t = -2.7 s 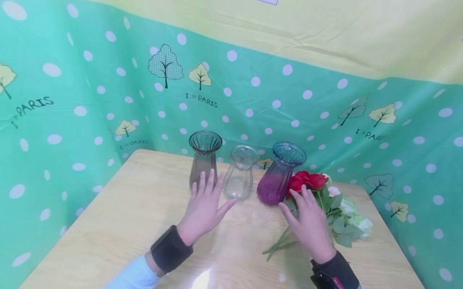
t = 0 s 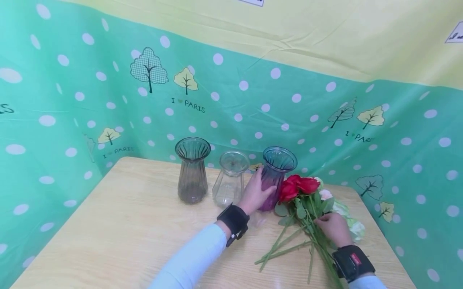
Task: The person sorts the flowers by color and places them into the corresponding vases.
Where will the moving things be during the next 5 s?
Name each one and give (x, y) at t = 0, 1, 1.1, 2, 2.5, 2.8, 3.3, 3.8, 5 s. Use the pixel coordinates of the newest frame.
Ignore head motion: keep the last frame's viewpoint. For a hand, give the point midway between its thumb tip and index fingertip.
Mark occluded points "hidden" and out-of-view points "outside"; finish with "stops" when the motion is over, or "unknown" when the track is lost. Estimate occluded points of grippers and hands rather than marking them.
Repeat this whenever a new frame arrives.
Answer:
red rose: (309, 185) (387, 163) (397, 164) (419, 154) (389, 122) (372, 113) (345, 109) (325, 111) (288, 120)
right hand: (317, 224) (340, 177) (345, 173) (353, 151) (327, 138) (317, 135) (305, 133) (294, 139) (275, 151)

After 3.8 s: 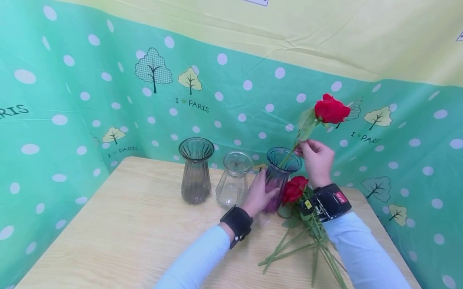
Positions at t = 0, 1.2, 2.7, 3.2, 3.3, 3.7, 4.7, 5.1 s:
red rose: (331, 111) (293, 120) (289, 121) stops
red rose: (297, 188) (297, 188) (297, 188) (297, 188) (297, 188) (297, 188) (297, 185) (316, 164)
right hand: (299, 139) (279, 151) (295, 159) (315, 191) (317, 198) (319, 223) (318, 221) (325, 207)

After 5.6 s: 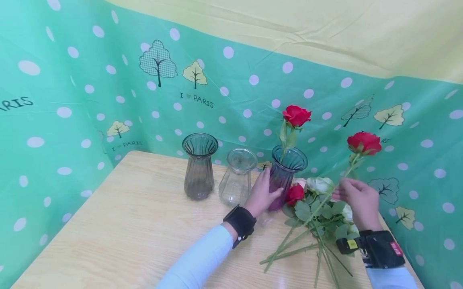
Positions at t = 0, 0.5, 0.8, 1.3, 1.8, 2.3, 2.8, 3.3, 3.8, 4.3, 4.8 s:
red rose: (364, 144) (422, 159) (444, 166) (440, 156) (427, 134) (397, 124) (392, 122) (365, 118) (342, 113) (328, 114) (314, 115)
right hand: (340, 179) (365, 162) (374, 159) (359, 154) (349, 149) (332, 148) (334, 145) (321, 146) (312, 147) (304, 149) (295, 154)

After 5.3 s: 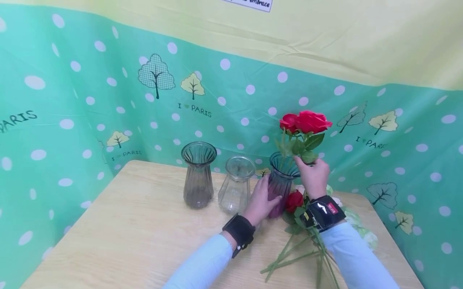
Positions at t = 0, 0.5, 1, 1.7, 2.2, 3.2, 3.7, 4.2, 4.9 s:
red rose: (294, 201) (294, 201) (294, 201) (294, 201) (295, 199) (343, 182) (368, 185) (405, 188) (429, 174)
right hand: (296, 160) (304, 166) (319, 196) (317, 236) (314, 236) (328, 212) (341, 196) (371, 176) (371, 164)

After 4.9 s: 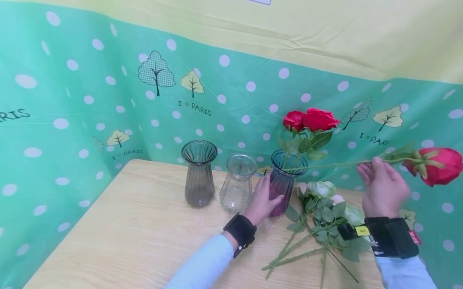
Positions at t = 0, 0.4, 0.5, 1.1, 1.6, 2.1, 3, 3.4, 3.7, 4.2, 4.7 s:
red rose: (437, 165) (423, 148) (410, 143) (384, 143) (380, 142) (363, 140) (342, 144) (341, 146) stops
right hand: (375, 158) (349, 152) (341, 152) (331, 151) (337, 147) (325, 149) (309, 155) (308, 158) (310, 163) (326, 184) (324, 206)

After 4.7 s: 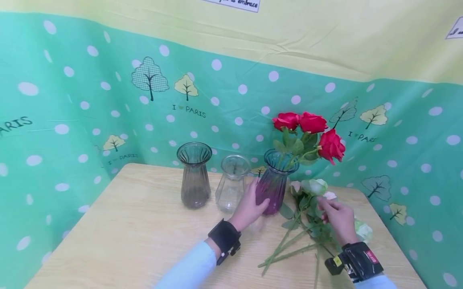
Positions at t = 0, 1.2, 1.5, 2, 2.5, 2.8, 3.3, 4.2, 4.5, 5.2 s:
white rose: (315, 187) (315, 187) (315, 187) (313, 186) (317, 184) (337, 179) (373, 183) (376, 167) (362, 158) (319, 135)
left hand: (261, 189) (223, 189) (224, 184) (226, 183) unknown
right hand: (316, 202) (302, 216) (297, 218) (298, 216) (300, 211) (304, 200) (322, 184) (313, 165) (302, 161) (271, 153)

